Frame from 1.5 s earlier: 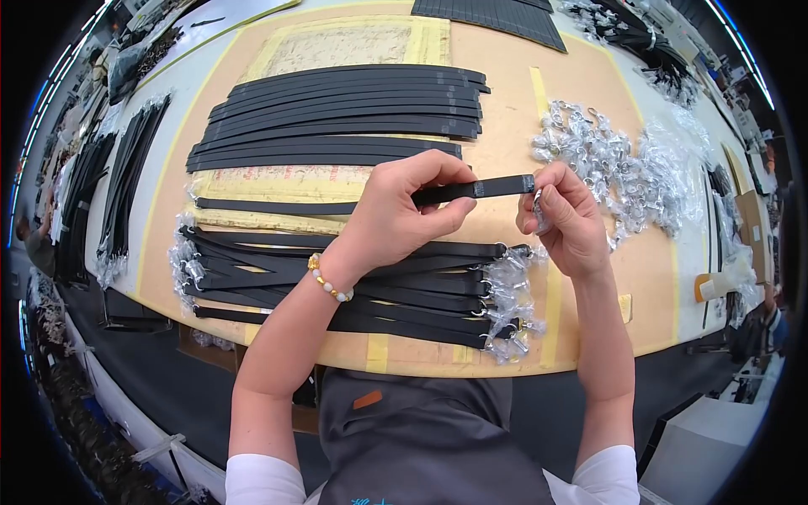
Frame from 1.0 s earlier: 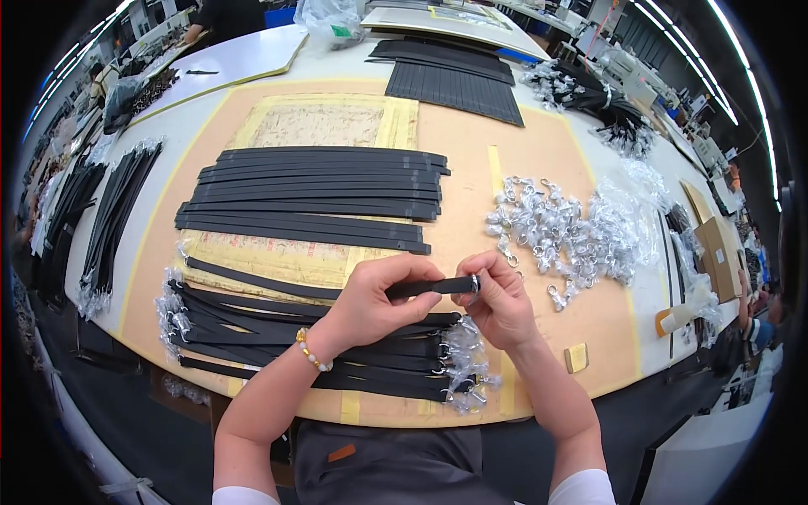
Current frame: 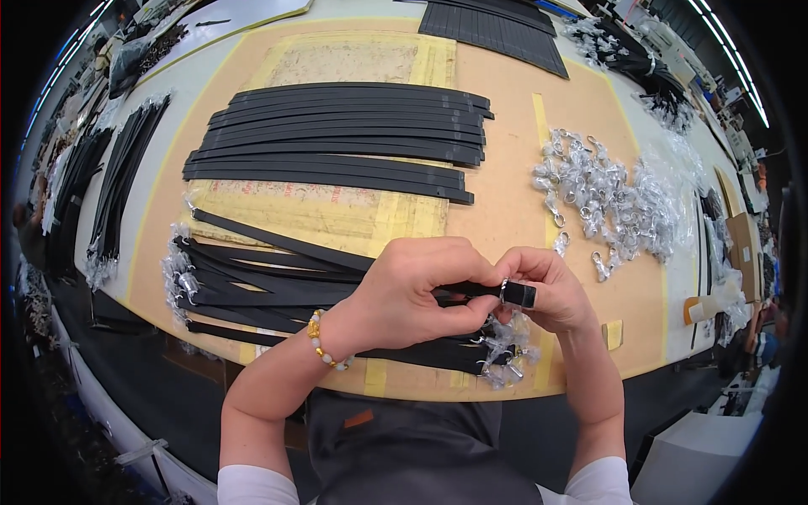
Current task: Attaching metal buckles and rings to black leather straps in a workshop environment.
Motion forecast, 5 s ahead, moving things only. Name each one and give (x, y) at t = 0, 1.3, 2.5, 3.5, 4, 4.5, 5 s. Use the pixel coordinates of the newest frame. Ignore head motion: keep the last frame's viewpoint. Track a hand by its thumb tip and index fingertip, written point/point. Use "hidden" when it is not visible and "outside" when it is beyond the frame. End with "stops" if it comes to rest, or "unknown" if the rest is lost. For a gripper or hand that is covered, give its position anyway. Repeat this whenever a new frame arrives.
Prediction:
black leather strap with clasp: (341, 259) (347, 264) (349, 265) (352, 259) (351, 238) stops
plastic-wrapped metal clasp: (504, 297) (504, 287) (499, 286) (518, 288) (505, 252) stops
black leather strap with clasp: hidden hidden hidden hidden (305, 301) (325, 296) (333, 282)
left hand: (485, 300)/(496, 284) (472, 300)/(479, 281) (474, 301)/(459, 301) (472, 282)/(462, 283) (447, 260)/(451, 255) (447, 318)/(448, 306) (459, 301)/(465, 301)
right hand: (518, 293)/(492, 279) (492, 294)/(495, 294) (489, 300)/(490, 296) (489, 290)/(505, 293) (501, 310)/(505, 295) (489, 324)/(491, 309) (498, 303)/(491, 287)

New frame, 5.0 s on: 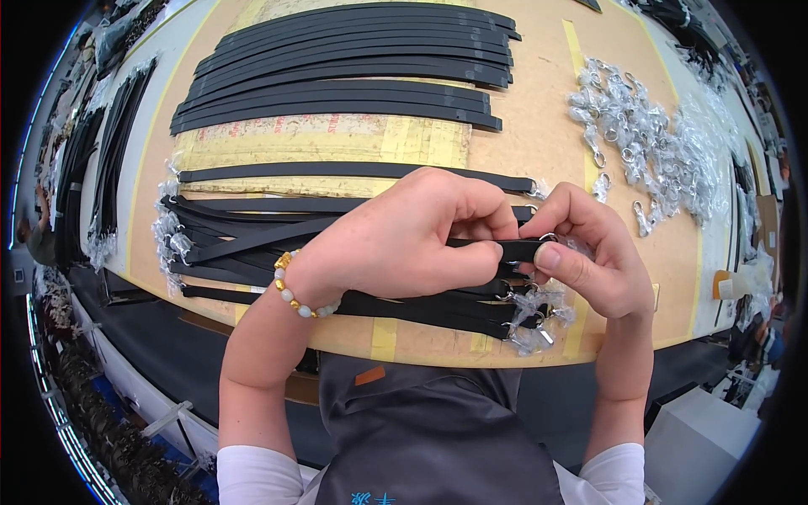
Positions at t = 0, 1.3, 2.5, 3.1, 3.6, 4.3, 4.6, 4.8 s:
black leather strap with clasp: (322, 230) (334, 230) (333, 229) (334, 228) (334, 227) (330, 225) (313, 237) (309, 241)
left hand: (487, 252)/(495, 252) (487, 256)/(495, 265) (493, 265)/(496, 270) (497, 274)/(495, 272) (495, 256)/(497, 264) (502, 272)/(504, 269) (509, 252)/(494, 269) (526, 270)/(507, 277)

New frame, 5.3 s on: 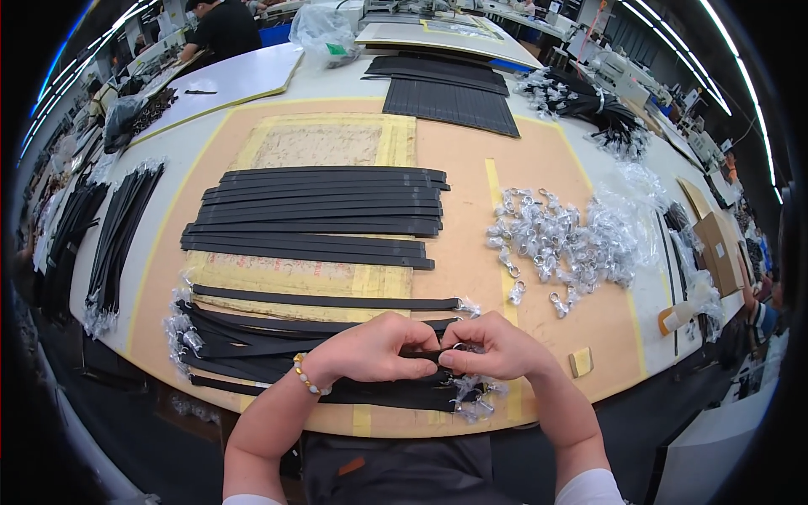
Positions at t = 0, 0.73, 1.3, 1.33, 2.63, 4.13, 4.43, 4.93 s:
bundle of black straps with clasps: (309, 361) (309, 361) (309, 361) (309, 361) (292, 366) (206, 360) (91, 224) (123, 232)
left hand: (439, 366)/(429, 362) (423, 354)/(421, 346) (381, 300)/(378, 280) (378, 299)/(374, 274) (299, 373)/(292, 346) (184, 375)/(173, 364) (115, 290)/(107, 277) (131, 272)/(129, 269)
right hand: (442, 357)/(453, 360) (464, 319)/(450, 342) (461, 330)/(465, 280) (451, 346)/(457, 280) (428, 342)/(428, 321) (373, 301)/(351, 281) (152, 120)/(142, 87) (245, 331)/(229, 310)

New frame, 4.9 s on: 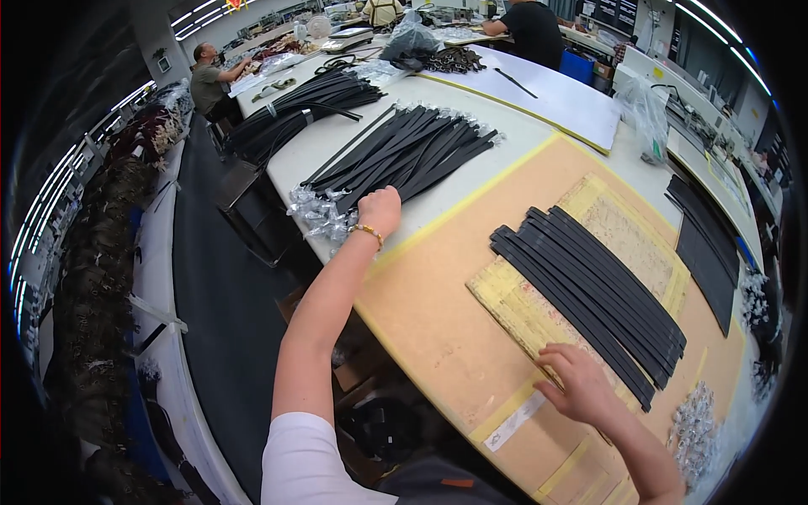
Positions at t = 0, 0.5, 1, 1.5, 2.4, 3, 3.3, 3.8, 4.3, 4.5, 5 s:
bundle of black straps with clasps: (423, 170) (448, 189) stops
row of plain black straps: (593, 297) (593, 297) (602, 302) (592, 324) (592, 366) (641, 409) stops
yellow taped board: (587, 290) (587, 290) (603, 296) (606, 296) (612, 289) (749, 295) hidden hidden (722, 434) hidden hidden
left hand: (393, 204)/(390, 199) (423, 208)/(414, 184) (631, 297)/(632, 262) (616, 320)/(616, 280) (593, 357)/(601, 313) (592, 368)/(606, 327) (589, 364)/(603, 324) unknown
right hand: (541, 386)/(545, 363) (574, 442)/(577, 435) (595, 456)/(598, 451) (691, 380)/(688, 372) (670, 299)/(658, 302) unknown

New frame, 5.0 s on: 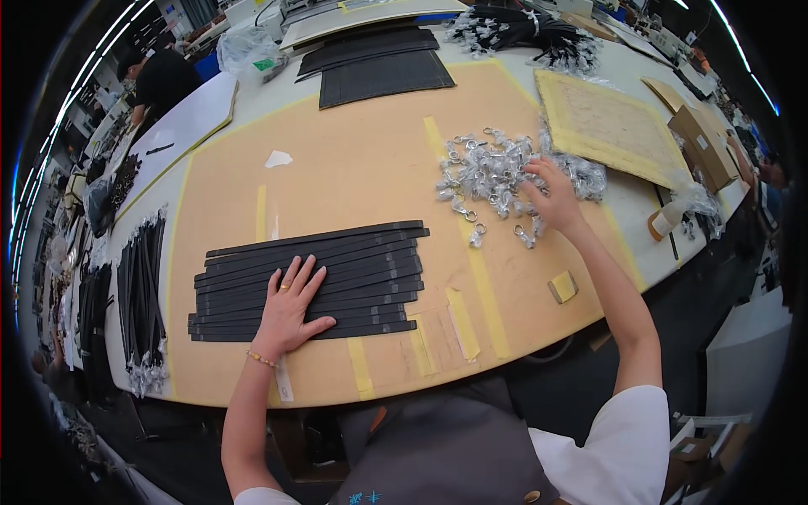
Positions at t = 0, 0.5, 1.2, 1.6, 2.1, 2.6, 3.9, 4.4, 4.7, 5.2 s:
plastic-wrapped metal clasp: hidden (457, 215) (491, 238) (424, 245) (414, 243) (409, 255) (411, 280) stops
left hand: (337, 320)/(322, 269) (337, 273)/(322, 233) (387, 296)/(379, 290) (380, 266)/(378, 256) (383, 264)/(377, 250) (386, 272)/(381, 260) (402, 303)/(403, 287) (398, 301)/(390, 287) stops
right hand: (528, 183)/(531, 167) (470, 231)/(462, 223) (488, 236)/(492, 227) (431, 235)/(425, 239) (422, 234)/(416, 237) (417, 244)/(412, 246) (406, 294)/(407, 294) stops

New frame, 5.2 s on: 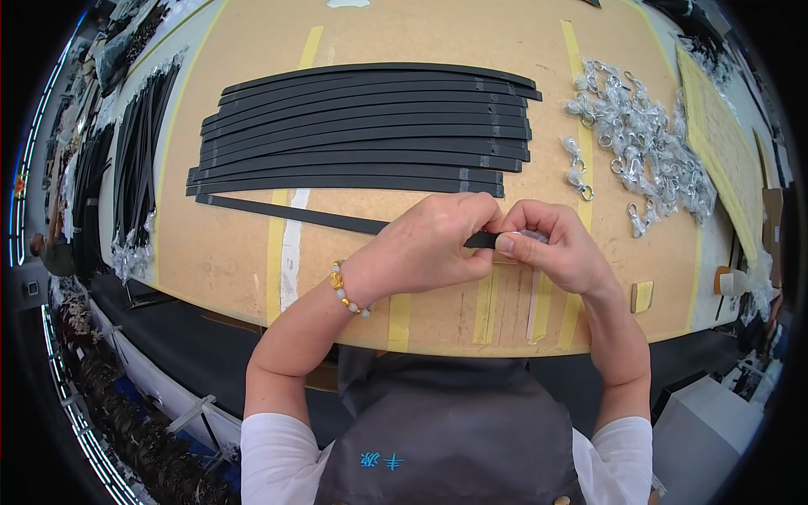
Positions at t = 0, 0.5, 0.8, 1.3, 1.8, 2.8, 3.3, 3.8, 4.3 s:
black leather strap: (353, 223) (358, 227) (357, 226) (340, 238) (331, 235) stops
plastic-wrapped metal clasp: (532, 236) (526, 244) (527, 237) (512, 260) (517, 245) stops
black leather strap: (347, 182) (347, 182) (347, 182) (347, 182) (343, 205) (345, 199) (352, 210) (339, 211) (335, 229)
plastic-wrapped metal clasp: (579, 184) (579, 184) (579, 184) (579, 184) (557, 192) (547, 171) (532, 207) (499, 189) (497, 204)
left hand: (484, 249)/(486, 230) (480, 250)/(505, 221) (474, 249)/(503, 214) (459, 195)/(458, 180) (457, 212)/(450, 200) (476, 200)/(472, 177) (489, 215)/(487, 192) (479, 196)/(478, 168) (482, 199)/(478, 180)
right hand: (500, 244)/(503, 246) (496, 245)/(497, 242) (505, 247)/(507, 255) (486, 255)/(505, 250) (557, 202)/(555, 184) (562, 164)/(558, 170) (548, 192)/(537, 197) (502, 217)/(530, 210) (606, 313)/(632, 299)

